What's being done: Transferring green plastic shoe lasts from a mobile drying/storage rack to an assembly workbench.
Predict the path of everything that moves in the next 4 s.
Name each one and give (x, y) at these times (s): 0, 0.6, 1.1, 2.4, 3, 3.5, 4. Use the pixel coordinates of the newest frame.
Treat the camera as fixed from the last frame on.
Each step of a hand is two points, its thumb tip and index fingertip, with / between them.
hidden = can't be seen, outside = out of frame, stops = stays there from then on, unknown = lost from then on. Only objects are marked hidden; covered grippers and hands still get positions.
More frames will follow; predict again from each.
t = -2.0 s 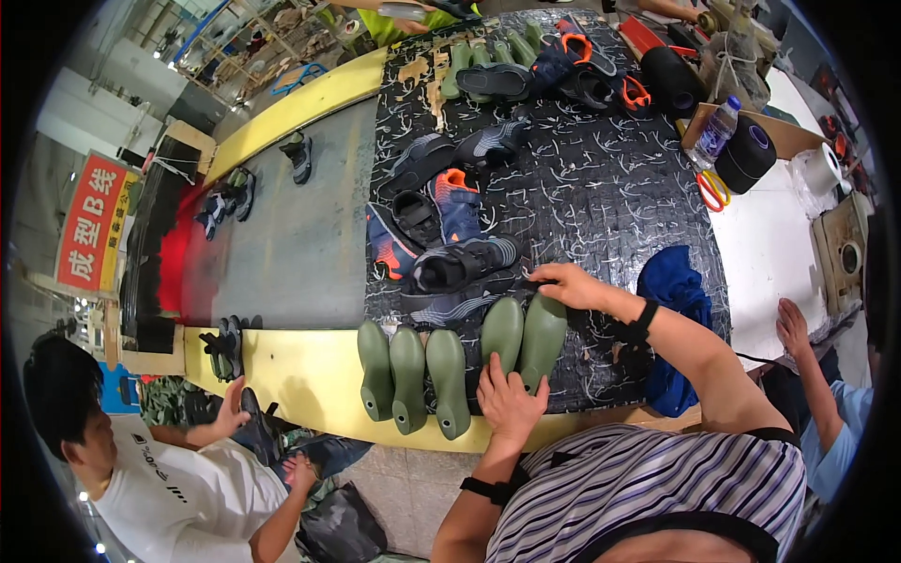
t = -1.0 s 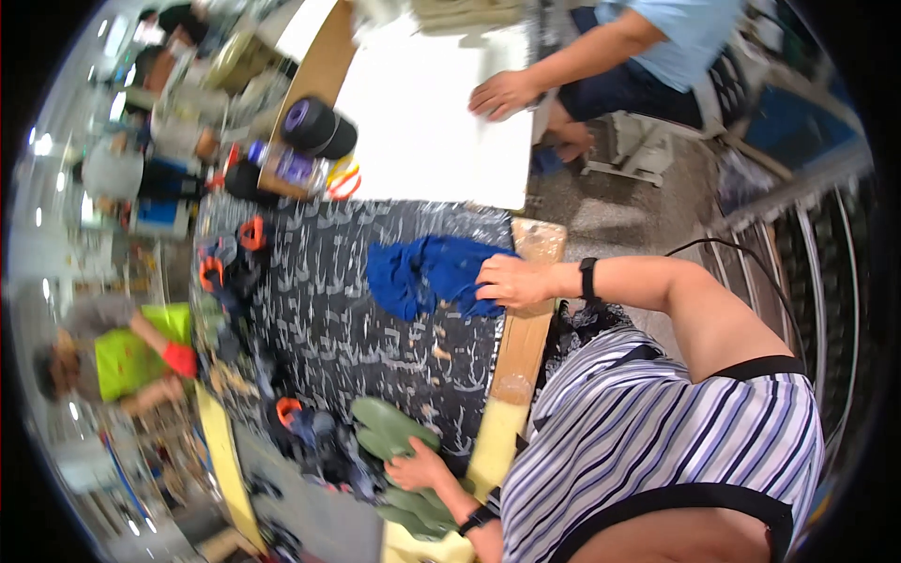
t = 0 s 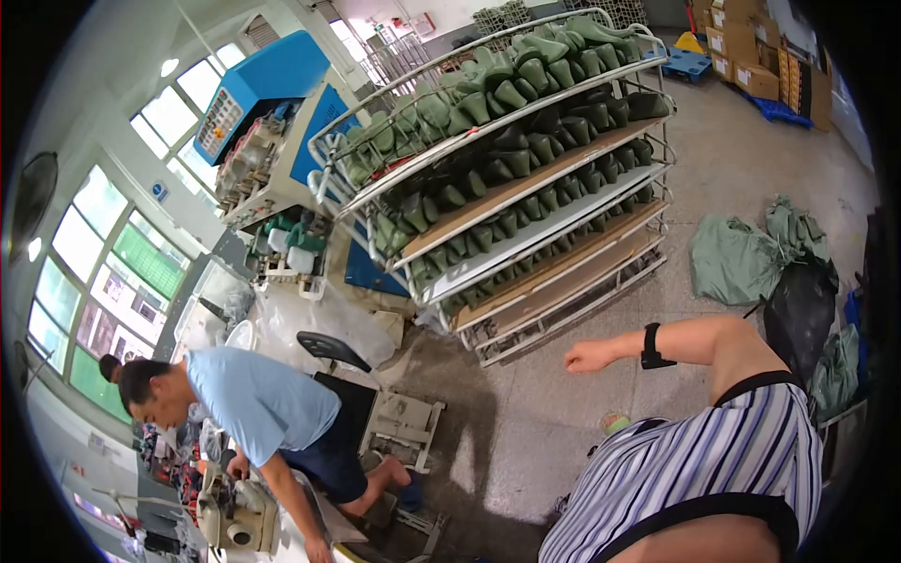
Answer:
green plastic shoe last: hidden (493, 61) (472, 61) (527, 117) (573, 160) (573, 179) (570, 227)
green plastic shoe last: hidden (508, 92) (508, 92) (508, 92) (516, 92) (516, 92) (482, 145)
left hand: outside (407, 441)/(393, 436) (385, 259)/(384, 249) (439, 109)/(438, 103) (515, 89)/(505, 75) (524, 101)/(514, 93) (472, 138)/(456, 139)
right hand: (572, 372)/(570, 371) (485, 135)/(476, 121) (472, 88)/(475, 84) (546, 131)/(516, 139) (582, 169)/(563, 170) (582, 183)/(565, 191) (561, 215)/(551, 232)

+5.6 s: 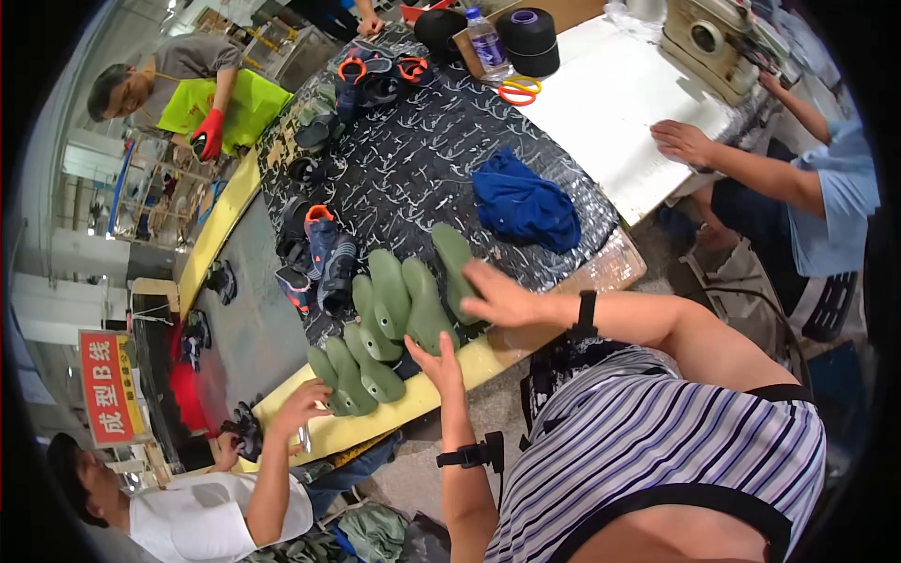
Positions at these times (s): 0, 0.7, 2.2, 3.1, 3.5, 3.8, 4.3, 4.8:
green plastic shoe last: hidden hidden hidden hidden outside outside (703, 562) (690, 515)
left hand: (441, 335)/(403, 336) (307, 375)/(219, 316) unknown
right hand: (467, 308)/(467, 267) (514, 310)/(511, 283) unknown

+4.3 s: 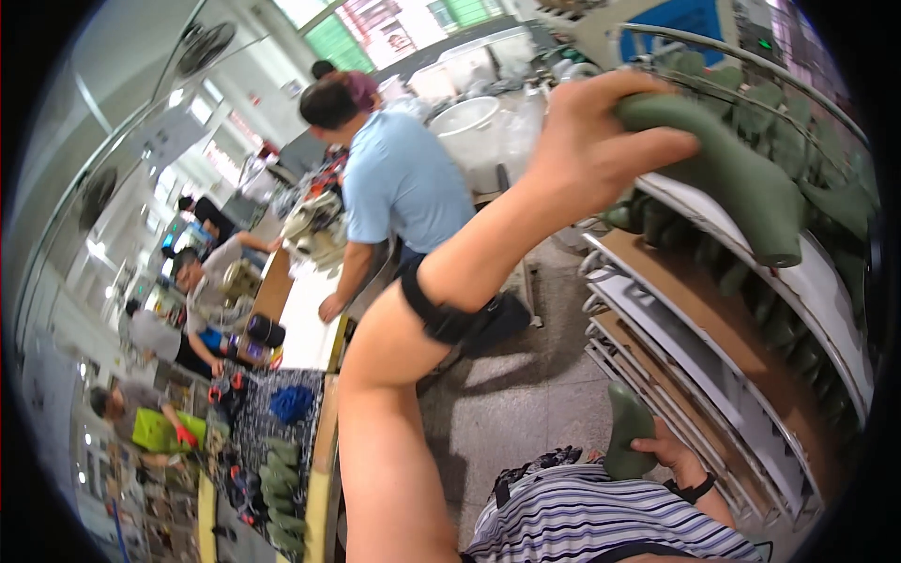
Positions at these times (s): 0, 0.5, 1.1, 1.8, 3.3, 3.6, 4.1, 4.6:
green plastic shoe last: (277, 498) (277, 498) (277, 498) (277, 498) (277, 498) (275, 500) (279, 523) (274, 546)
green plastic shoe last: (276, 481) (276, 481) (276, 481) (276, 481) (284, 479) (259, 441) (233, 449) (213, 455)
green plastic shoe last: (628, 431) (478, 439) (358, 468) (304, 421) (308, 415) stops
green plastic shoe last: (721, 172) (367, 473) (367, 509) (299, 440) (306, 436) stops
left hand: (685, 147)/(669, 107) (318, 448)/(333, 445) (345, 499)/(355, 489) (291, 444)/(284, 447) (282, 509)/(272, 518) (286, 502)/(276, 506) (290, 527)/(281, 529) (294, 472)/(284, 468)
right hand: (629, 451)/(621, 424) (479, 422)/(468, 438) (345, 457)/(359, 469) (296, 412)/(316, 412) (258, 465)/(262, 462) (247, 421)/(252, 422) (233, 446)/(240, 447) (271, 439)/(277, 433)

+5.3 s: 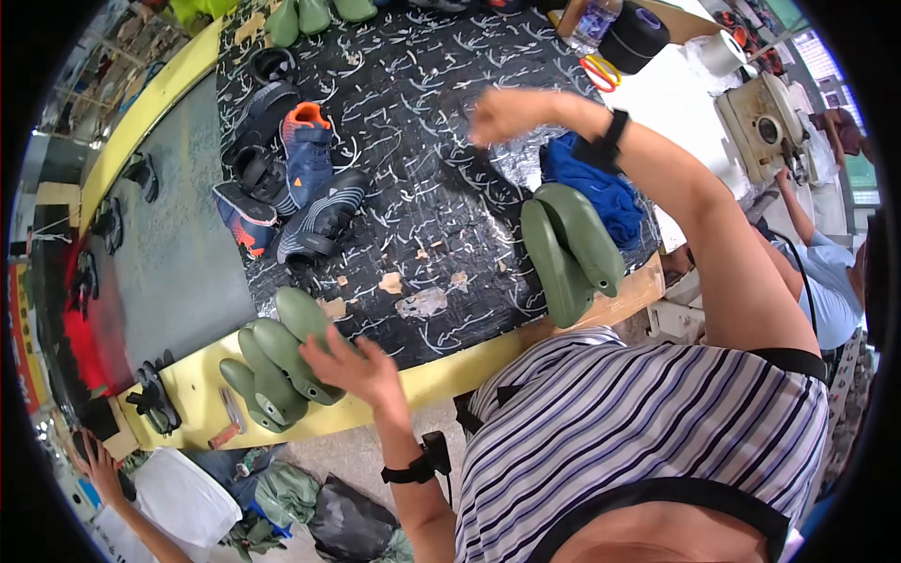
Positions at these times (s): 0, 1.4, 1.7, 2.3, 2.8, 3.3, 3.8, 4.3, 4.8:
green plastic shoe last: (555, 266) (465, 263) (471, 268) (341, 327) (352, 339) (352, 339) hidden hidden hidden
left hand: (354, 342)/(328, 329) (526, 301)/(511, 264) (503, 323)/(489, 282) (370, 360)/(352, 338) (501, 334)/(504, 313) (561, 385)/(576, 374) (619, 466)/(633, 462) (638, 500)/(645, 501) (680, 481)/(685, 481)
right hand: (474, 141)/(489, 140) (363, 64)/(360, 68) (477, 218)/(486, 224) (565, 316)/(560, 307) (578, 328)/(574, 320) (579, 419)/(580, 405) (599, 500)/(598, 492) (632, 553)/(629, 547) outside

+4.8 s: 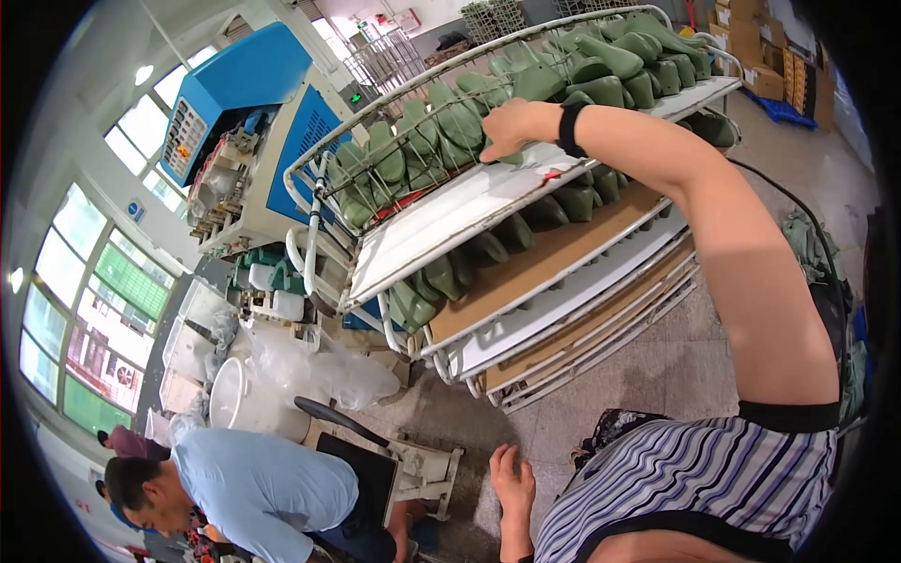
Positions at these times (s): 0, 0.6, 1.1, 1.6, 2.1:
green plastic shoe last: (507, 148) (556, 113) (713, 258) (688, 283) (673, 277)
green plastic shoe last: (572, 110) (572, 110) (572, 110) (565, 120) (599, 103)
left hand: (525, 460)/(517, 448) (492, 377)/(487, 368) (543, 129)/(538, 125) (566, 117)/(557, 108) (615, 102)/(567, 91)
right hand: (486, 156)/(499, 133) (584, 72)/(572, 70) (719, 209)/(707, 208) (685, 245)/(667, 255) (671, 255)/(652, 280)

